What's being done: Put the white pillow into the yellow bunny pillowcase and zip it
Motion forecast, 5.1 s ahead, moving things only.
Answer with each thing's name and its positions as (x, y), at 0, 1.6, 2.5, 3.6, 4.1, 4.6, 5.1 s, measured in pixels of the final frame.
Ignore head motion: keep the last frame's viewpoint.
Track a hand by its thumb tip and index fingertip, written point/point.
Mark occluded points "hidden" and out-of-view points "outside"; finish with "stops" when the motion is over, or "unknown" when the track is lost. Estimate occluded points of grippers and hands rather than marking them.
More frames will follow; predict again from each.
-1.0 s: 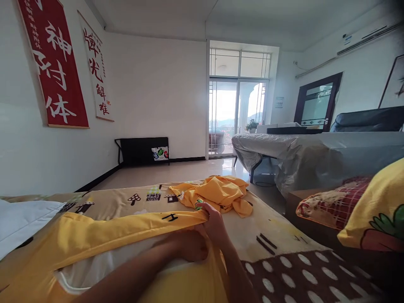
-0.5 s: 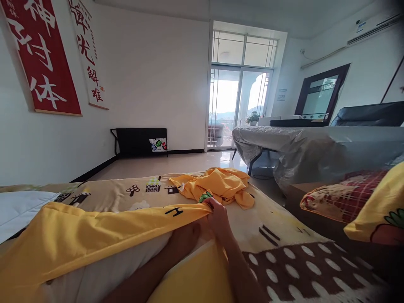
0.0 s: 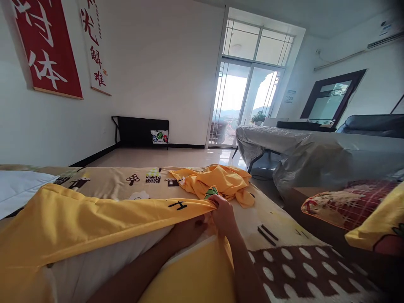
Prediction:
left hand: (206, 224)/(202, 230) (200, 219)/(203, 209) (205, 230)/(215, 214) (208, 230)/(215, 209) (204, 225)/(211, 211) (208, 227)/(212, 212) (207, 227)/(209, 216)

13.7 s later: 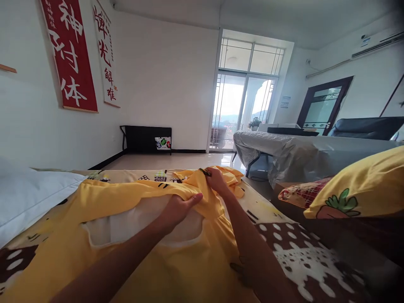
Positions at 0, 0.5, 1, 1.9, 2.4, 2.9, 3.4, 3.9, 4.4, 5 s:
yellow pillowcase with carrot print: (145, 257) (117, 223) (81, 230) (97, 257) (104, 255) (121, 241) (130, 248) (130, 260) (121, 256) (121, 256)
white pillow: (133, 225) (102, 260) (100, 278) outside outside outside outside outside outside outside
left hand: (205, 192)/(200, 189) (200, 244)/(206, 235) outside (149, 174)/(144, 183) (164, 188)/(148, 197) (213, 153)/(206, 160) (212, 134)/(212, 143) (217, 134)/(202, 150) (193, 134)/(189, 147) (196, 137)/(185, 153)
right hand: (205, 176)/(205, 179) (198, 142)/(195, 142) (222, 143)/(216, 144) (222, 159)/(216, 154) (220, 149)/(212, 147) (221, 131)/(217, 130) (215, 176)/(212, 169) (209, 196)/(213, 193) (215, 199)/(208, 187) (214, 196)/(212, 188)

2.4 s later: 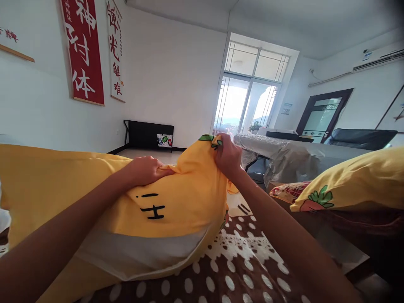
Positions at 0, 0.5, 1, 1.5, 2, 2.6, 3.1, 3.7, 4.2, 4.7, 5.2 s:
yellow pillowcase with carrot print: (129, 210) (143, 202) (150, 205) (153, 210) (145, 209) (144, 210) (143, 211) (147, 212) (144, 211) (143, 212) (146, 210)
white pillow: (139, 254) (145, 254) (150, 250) (146, 256) (139, 253) (141, 252) (143, 251) (143, 248) (142, 257) (142, 254) (143, 250)
left hand: (175, 168)/(160, 176) (217, 141)/(210, 148) (217, 126)/(216, 134) (221, 126)/(208, 138) (203, 125)/(199, 135) (205, 128)/(195, 139) (208, 132)/(196, 143) (207, 134)/(207, 141) (216, 150)/(211, 150) (214, 139)/(211, 141) (213, 138)/(213, 141)
right hand: (221, 141)/(215, 139) (224, 125)/(220, 125) (216, 159)/(214, 156) (211, 173)/(214, 172) (215, 177)/(210, 170) (215, 176)/(213, 171) unknown

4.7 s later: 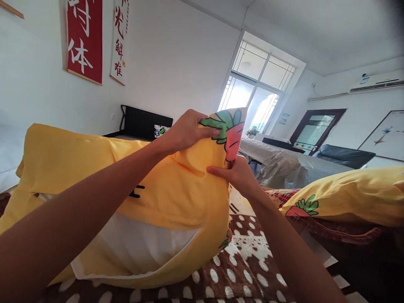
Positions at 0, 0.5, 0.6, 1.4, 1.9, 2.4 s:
yellow pillowcase with carrot print: (139, 202) (141, 200) (141, 198) (133, 198) (136, 182) (130, 182)
white pillow: (134, 246) (136, 241) (133, 237) (134, 240) (138, 217) (131, 216)
left hand: (223, 134)/(219, 136) (223, 133)/(221, 137) (218, 131)/(215, 134) (198, 165)/(199, 162) (184, 131)/(179, 138) unknown
right hand: (206, 171)/(208, 161) (203, 174)/(206, 170) (205, 173)/(210, 172) (212, 177)/(213, 170) (206, 160)/(205, 154) (208, 149)/(209, 149)

